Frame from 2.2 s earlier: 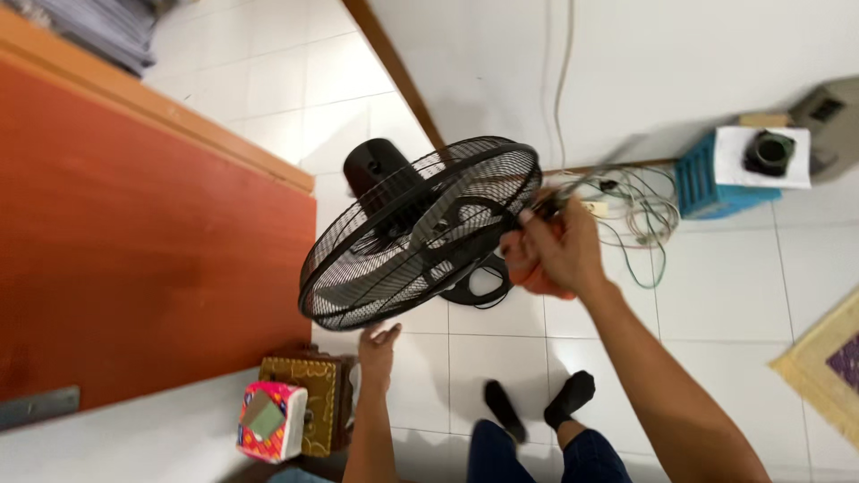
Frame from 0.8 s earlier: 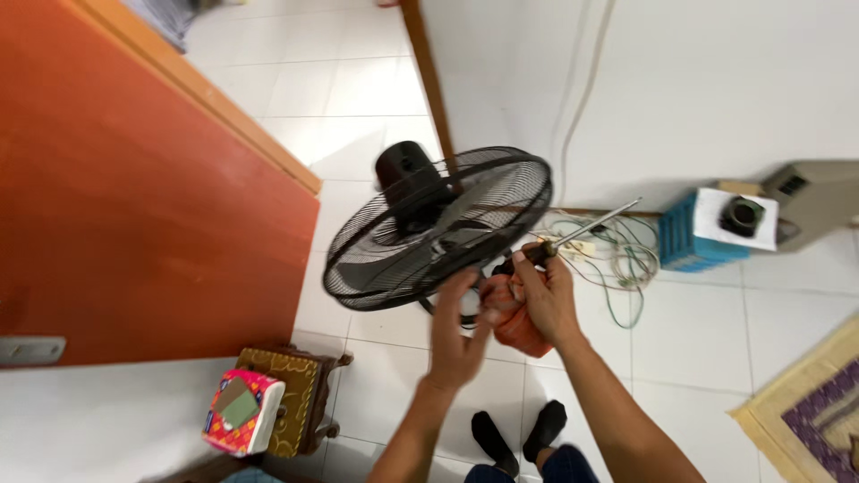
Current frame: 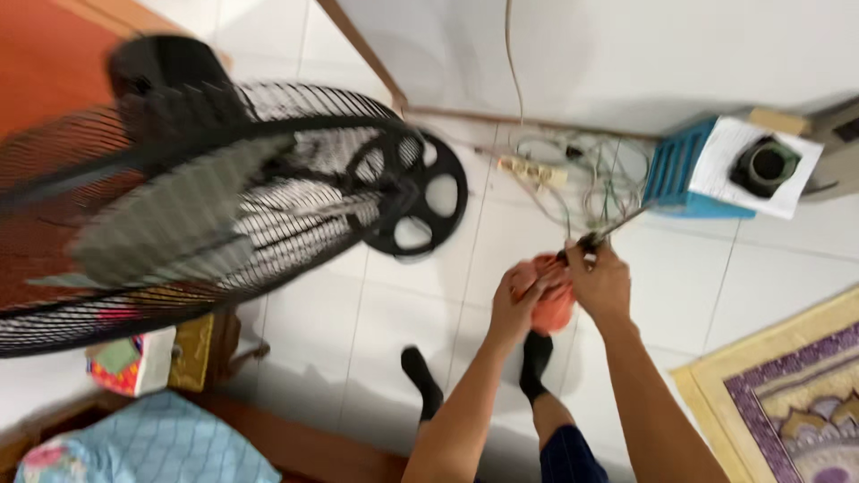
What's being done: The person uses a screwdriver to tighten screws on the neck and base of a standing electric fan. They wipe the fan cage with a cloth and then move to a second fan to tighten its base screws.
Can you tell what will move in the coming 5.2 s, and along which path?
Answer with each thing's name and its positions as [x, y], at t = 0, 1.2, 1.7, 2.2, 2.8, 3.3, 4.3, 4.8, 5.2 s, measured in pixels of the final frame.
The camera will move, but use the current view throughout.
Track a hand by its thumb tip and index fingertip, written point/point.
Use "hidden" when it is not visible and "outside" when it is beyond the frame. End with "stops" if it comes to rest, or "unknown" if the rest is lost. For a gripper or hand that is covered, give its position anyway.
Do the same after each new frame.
black standing fan: [228, 201] [204, 204] [186, 208] [170, 204] [173, 215] [150, 208] [217, 188] [253, 147] [286, 169]
black and yellow screwdriver: [601, 233] [2, 252] [3, 199] outside [121, 221] [67, 299] [409, 235] [404, 218] [389, 188]
orange cloth: [546, 293] [537, 241] stops
left hand: [538, 282]/[513, 265] [1, 302]/outside outside outside outside outside outside [376, 239]/[375, 236] [354, 181]/[351, 169]
right hand: [564, 242]/[574, 247] [24, 280]/outside [35, 273]/[54, 189] outside [51, 239]/[133, 238] [23, 253]/[92, 264] [386, 231]/[395, 221] [396, 219]/[401, 194] [386, 194]/[380, 174]

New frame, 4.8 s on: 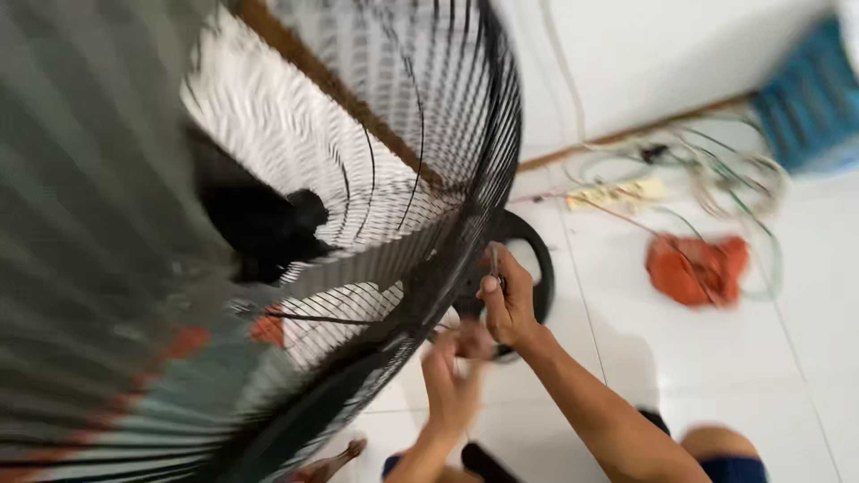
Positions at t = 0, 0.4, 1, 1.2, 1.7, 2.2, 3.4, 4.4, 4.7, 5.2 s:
black standing fan: [268, 241] [320, 264] [302, 272] [298, 271] [282, 271] [264, 277] [322, 321] [319, 340] [315, 346] [309, 353]
black and yellow screwdriver: [497, 272] [459, 250] [456, 249] [429, 262] [418, 264] [399, 272] [414, 350] [390, 373] [399, 363] [419, 376]
left hand: [465, 326]/[463, 324] [413, 263]/[404, 251] [405, 270]/[393, 268] [401, 272]/[393, 262] [372, 316]/[377, 271] [310, 297]/[314, 288] [350, 332]/[359, 321] [353, 335]/[354, 326] [359, 335]/[356, 324] [343, 345]/[345, 331]
right hand: [486, 276]/[480, 243] [458, 257]/[441, 238] [441, 251]/[438, 245] [422, 272]/[420, 252] [412, 274]/[417, 249] [392, 279]/[405, 258] [428, 363]/[424, 343] [423, 381]/[407, 371] [421, 386]/[411, 354] [439, 398]/[447, 370]

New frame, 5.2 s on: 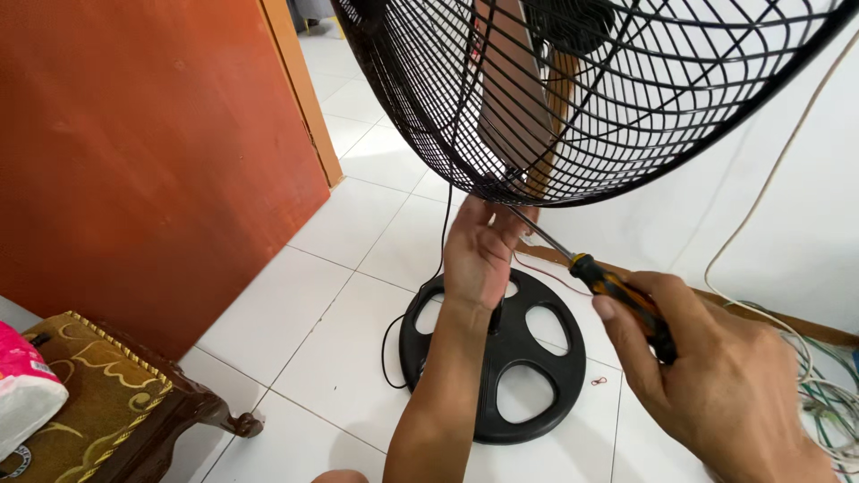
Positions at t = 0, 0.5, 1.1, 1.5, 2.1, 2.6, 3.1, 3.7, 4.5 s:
black standing fan: [523, 121] [528, 127] [530, 111] [526, 115] [527, 117] [526, 112] [528, 111] [523, 100] [452, 123]
black and yellow screwdriver: [588, 271] [579, 265] [579, 266] [576, 262] [588, 261] [585, 256] [591, 265] [595, 258] [619, 255]
left hand: [479, 203]/[493, 191] [479, 201]/[484, 195] [482, 200]/[485, 191] [480, 200]/[484, 192] [481, 200]/[485, 191] [482, 199]/[487, 189] [481, 199]/[487, 189] [479, 199]/[484, 192] [453, 218]/[457, 211]
right hand: [607, 311]/[635, 285] [599, 306]/[614, 284] [603, 318]/[608, 288] [597, 316]/[619, 268] [612, 317]/[623, 262] [620, 317]/[622, 275] [623, 329]/[613, 292] [598, 315]/[628, 270] [632, 305]/[645, 271]

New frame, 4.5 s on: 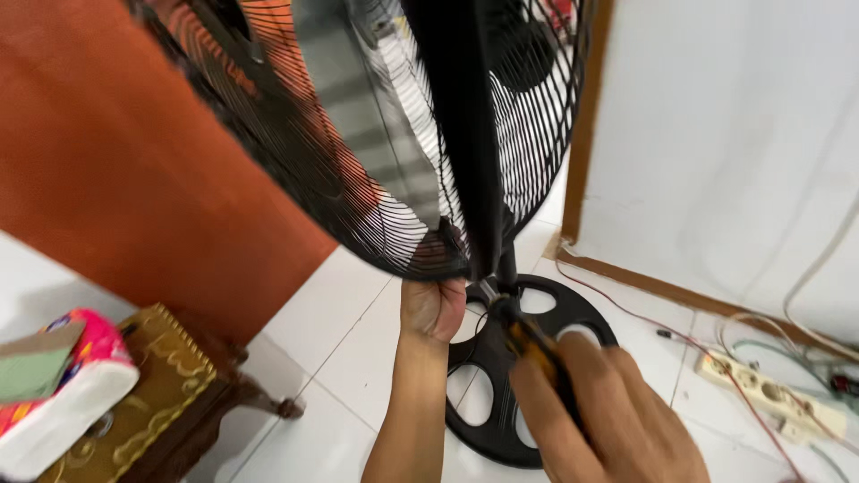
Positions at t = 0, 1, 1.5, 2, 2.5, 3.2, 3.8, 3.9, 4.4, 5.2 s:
black standing fan: [429, 154] [523, 118] [490, 116] [499, 109] [498, 120] [505, 115] [517, 117] [519, 115] [488, 115] [525, 341]
black and yellow screwdriver: [521, 333] [481, 341] [444, 395] [466, 360] [459, 384] [482, 364] [517, 353] [522, 348] [604, 468] outside
left hand: [431, 250]/[435, 242] [448, 236]/[455, 225] [443, 234]/[450, 223] [448, 231]/[453, 221] [446, 234]/[451, 225] [445, 235]/[453, 227] [450, 240]/[456, 228] [453, 238]/[458, 227] [371, 230]/[407, 197] [520, 315]/[525, 276]
right hand: [532, 389]/[537, 358] [494, 385]/[527, 349] [450, 428]/[446, 414] [494, 412]/[498, 372] [484, 438]/[477, 395] [499, 418]/[528, 376] [549, 410]/[577, 375] [558, 412]/[591, 378] [596, 455]/[597, 426] outside

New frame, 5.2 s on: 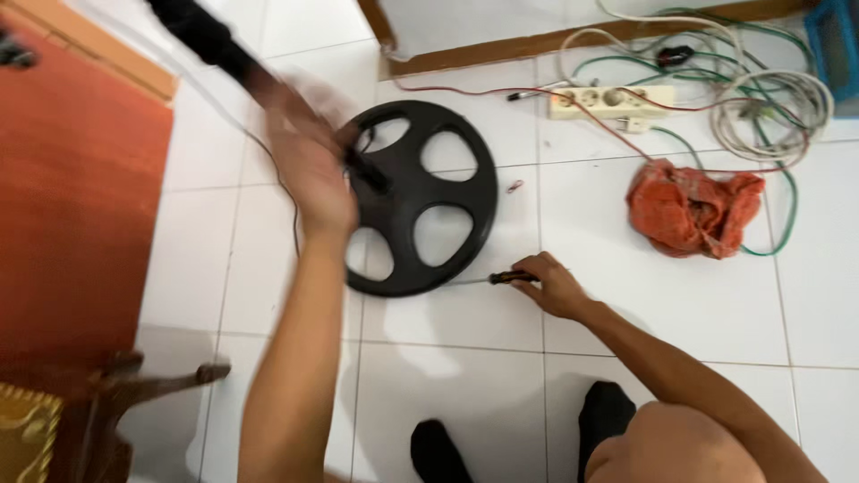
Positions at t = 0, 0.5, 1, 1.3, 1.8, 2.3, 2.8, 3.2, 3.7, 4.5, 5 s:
black standing fan: [369, 174] [369, 174] [369, 174] [369, 174] outside outside outside outside outside outside outside
left hand: [288, 133]/[282, 86] [505, 292]/[499, 275] [491, 279]/[479, 256] [242, 150]/[243, 130] outside outside outside outside outside outside unknown
right hand: [516, 289]/[515, 275] [520, 283]/[516, 270] [519, 281]/[510, 263] [406, 203]/[380, 161] unknown

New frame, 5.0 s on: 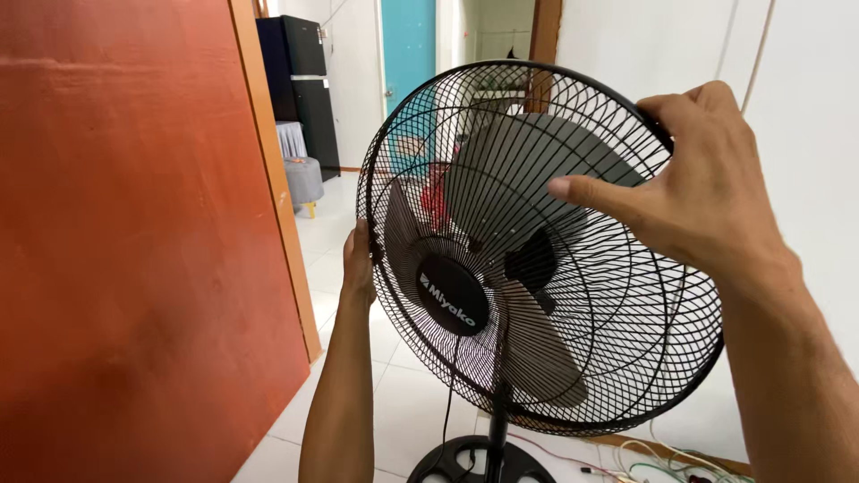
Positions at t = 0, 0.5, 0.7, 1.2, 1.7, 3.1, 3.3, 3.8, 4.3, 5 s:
black standing fan: [523, 262] [510, 269] [505, 264] [509, 269] [511, 269] [476, 260] [469, 261] [466, 254] [470, 257] [473, 296]
left hand: [361, 219]/[379, 226] [357, 223]/[378, 224] [352, 221]/[376, 223] [354, 219]/[376, 218] [431, 116]/[417, 87] [348, 180]/[360, 180] [344, 189]/[363, 184] [341, 182]/[358, 178] [346, 191]/[361, 181] [392, 345]/[391, 328]
right hand: [566, 193]/[643, 128] [568, 188]/[660, 140] [564, 182]/[658, 139] [566, 187]/[661, 143] [574, 201]/[666, 127] [635, 347]/[714, 307] [643, 345]/[736, 312] [726, 329]/[728, 310] [729, 316]/[710, 306] [660, 413]/[666, 378]

